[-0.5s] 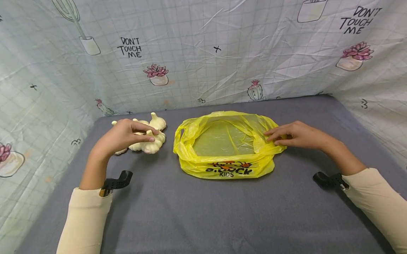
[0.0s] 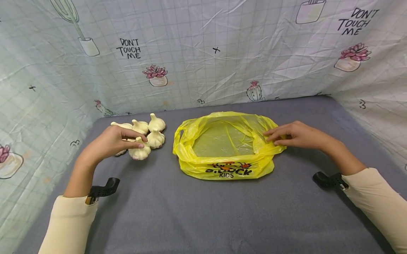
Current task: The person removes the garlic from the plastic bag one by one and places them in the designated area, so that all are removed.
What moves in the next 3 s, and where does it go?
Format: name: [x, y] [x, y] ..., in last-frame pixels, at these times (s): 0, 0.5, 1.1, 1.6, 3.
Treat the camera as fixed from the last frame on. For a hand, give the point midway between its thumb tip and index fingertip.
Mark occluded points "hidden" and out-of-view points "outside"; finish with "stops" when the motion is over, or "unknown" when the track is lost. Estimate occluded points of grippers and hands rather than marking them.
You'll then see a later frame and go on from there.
white garlic bulb: [139, 150] [134, 154] [124, 158] [112, 163] [109, 163]
left hand: [144, 146] [138, 148] [126, 151] [114, 157] [107, 156]

